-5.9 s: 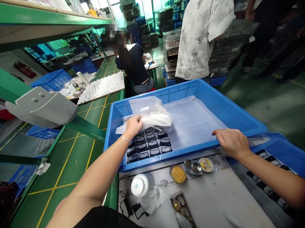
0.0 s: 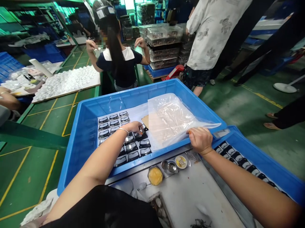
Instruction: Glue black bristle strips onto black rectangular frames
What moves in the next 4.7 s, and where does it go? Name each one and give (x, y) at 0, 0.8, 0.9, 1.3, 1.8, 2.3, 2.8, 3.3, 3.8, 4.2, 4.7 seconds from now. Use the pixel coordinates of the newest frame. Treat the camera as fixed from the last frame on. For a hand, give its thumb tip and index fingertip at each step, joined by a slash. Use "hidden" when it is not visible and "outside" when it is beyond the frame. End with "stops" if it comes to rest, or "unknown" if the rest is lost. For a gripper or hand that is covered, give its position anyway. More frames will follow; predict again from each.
stack of black rectangular frames: (142, 129) (144, 137) (145, 137) (144, 136) (148, 145) (149, 150) (148, 148) (148, 148) (146, 147) (130, 138) outside
left hand: (141, 135)/(142, 130) (144, 140)/(143, 134) (144, 141)/(143, 134) (143, 144)/(144, 138) (146, 150)/(147, 145) (146, 156)/(148, 149) (146, 156)/(149, 149) (146, 156)/(147, 148) (145, 155)/(145, 150) (133, 140)/(131, 134) outside

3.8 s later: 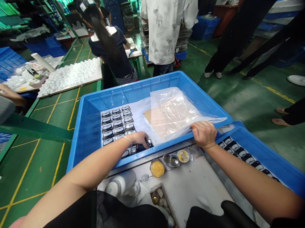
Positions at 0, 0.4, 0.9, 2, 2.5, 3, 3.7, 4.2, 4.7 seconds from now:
stack of black rectangular frames: (148, 141) (132, 132) outside outside outside hidden hidden hidden hidden
stack of black rectangular frames: (126, 108) (126, 108) (126, 108) (126, 108) (126, 108) (126, 108) (128, 109) (125, 108) (127, 114)
left hand: (147, 149)/(147, 144) (135, 133)/(133, 127) outside outside (69, 217)/(58, 209) (126, 115)/(124, 113) (129, 110)/(126, 108) (127, 108)/(124, 107) (128, 114)/(126, 114)
right hand: (193, 126)/(192, 129) (192, 127)/(192, 129) (191, 125)/(193, 124) (192, 124)/(193, 123) (191, 127)/(193, 130) stops

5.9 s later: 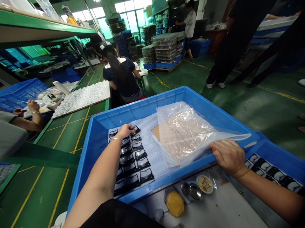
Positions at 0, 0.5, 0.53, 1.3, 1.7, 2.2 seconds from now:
stack of black rectangular frames: (135, 130) (137, 136) (137, 136) (138, 139) (141, 145) (142, 145)
left hand: (136, 133)/(134, 132) (137, 139)/(135, 136) (137, 139)/(135, 136) (139, 143)/(137, 141) (140, 147)/(138, 145) (140, 148)/(139, 143)

